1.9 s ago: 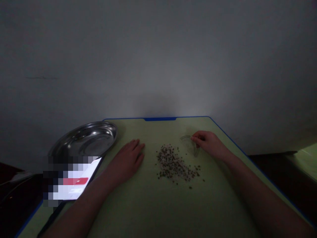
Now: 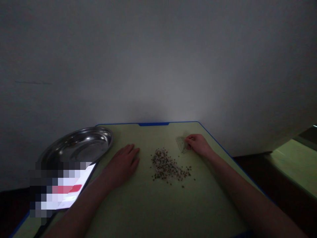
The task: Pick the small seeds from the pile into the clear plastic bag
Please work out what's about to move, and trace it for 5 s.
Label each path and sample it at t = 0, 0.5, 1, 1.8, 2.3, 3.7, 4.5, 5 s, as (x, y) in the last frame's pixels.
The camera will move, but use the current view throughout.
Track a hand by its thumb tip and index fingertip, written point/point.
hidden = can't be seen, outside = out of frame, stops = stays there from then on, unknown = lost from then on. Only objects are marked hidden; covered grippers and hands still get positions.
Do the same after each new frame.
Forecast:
clear plastic protractor: (183, 143) (182, 144) (188, 153) (201, 172) (172, 163) (202, 165) (195, 203) (190, 203)

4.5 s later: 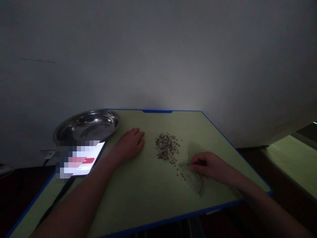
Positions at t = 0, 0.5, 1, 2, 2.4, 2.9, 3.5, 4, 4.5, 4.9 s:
clear plastic protractor: (193, 178) (189, 177) (187, 175) (181, 183) (173, 184) (168, 209) (173, 177) (175, 158) (171, 150) (180, 137)
right hand: (191, 167)/(194, 171) (189, 167)/(192, 172) (186, 164)/(188, 169) (177, 172)/(180, 175) (168, 173)/(169, 175) (160, 203)/(159, 205) (166, 172)/(169, 175) (170, 147)/(176, 155) (168, 145)/(171, 148) (180, 129)/(183, 134)

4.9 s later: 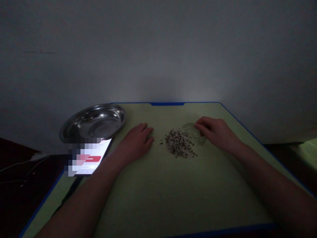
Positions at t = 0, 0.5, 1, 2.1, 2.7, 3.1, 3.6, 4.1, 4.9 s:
clear plastic protractor: (195, 134) (171, 122) (157, 130) (159, 180) (154, 198) (157, 197) (196, 167) (202, 186) (183, 182)
left hand: (152, 138)/(152, 130) (147, 127)/(147, 129) (146, 123)/(144, 133) (152, 127)/(142, 138) (158, 129)/(142, 144) (157, 128)/(144, 143) (157, 130)/(144, 142) (157, 131)/(144, 142) (159, 132)/(146, 145)
right hand: (195, 125)/(197, 131) (174, 119)/(173, 121) (155, 124)/(154, 126) (156, 170)/(152, 175) (151, 189)/(147, 191) (154, 190)/(150, 193) (193, 157)/(194, 162) (199, 174)/(199, 179) (181, 172)/(180, 177)

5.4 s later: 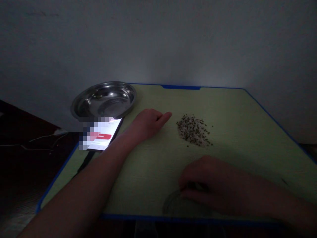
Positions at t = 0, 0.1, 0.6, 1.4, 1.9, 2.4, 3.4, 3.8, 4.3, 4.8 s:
clear plastic protractor: (184, 205) (185, 207) (200, 159) (212, 126) (219, 112) (221, 111) (217, 116) (217, 119) (209, 123) (202, 128)
left hand: (171, 114)/(156, 126) (171, 113)/(156, 126) (165, 119)/(164, 119) (165, 111)/(152, 123) (156, 115)/(152, 122) (150, 119)/(151, 122) (160, 115)/(155, 120) (163, 115)/(157, 111) (162, 113)/(158, 119) (162, 115)/(161, 120)
right hand: (185, 196)/(187, 201) (185, 199)/(187, 202) (198, 151)/(198, 155) (213, 116)/(210, 121) (227, 103)/(225, 110) (229, 101)/(227, 108) (223, 106)/(220, 112) (221, 110)/(217, 114) (214, 115)/(210, 118) (208, 119)/(204, 120)

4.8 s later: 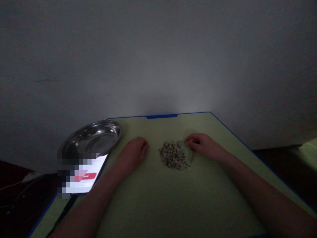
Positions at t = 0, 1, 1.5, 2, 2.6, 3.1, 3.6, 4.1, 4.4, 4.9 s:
clear plastic protractor: (184, 151) (185, 148) (187, 149) (176, 156) (173, 159) (170, 167) (171, 172) (170, 175) (170, 182) (170, 185)
left hand: (147, 146)/(147, 150) (150, 151)/(151, 143) stops
right hand: (187, 143)/(185, 144) (187, 140)/(184, 141) (186, 140)/(184, 142) (176, 151)/(173, 152) (173, 155)/(171, 154) (172, 162)/(172, 162) (174, 164)/(175, 166) (173, 167)/(173, 169) (171, 174)/(173, 176) (171, 177)/(173, 180)

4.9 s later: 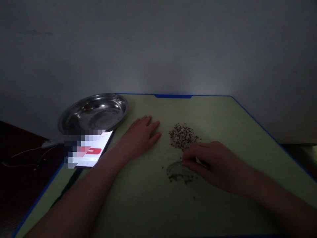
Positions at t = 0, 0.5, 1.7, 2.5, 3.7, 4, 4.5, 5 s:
clear plastic protractor: (181, 170) (181, 165) (209, 181) (215, 175) (207, 176) (206, 174) (207, 180) (202, 183)
right hand: (184, 162)/(184, 165) (187, 160)/(189, 165) (203, 171)/(211, 174) (207, 167)/(215, 171) (203, 166)/(211, 170) (201, 164)/(207, 169) (201, 169)/(208, 174) (196, 169)/(203, 175)

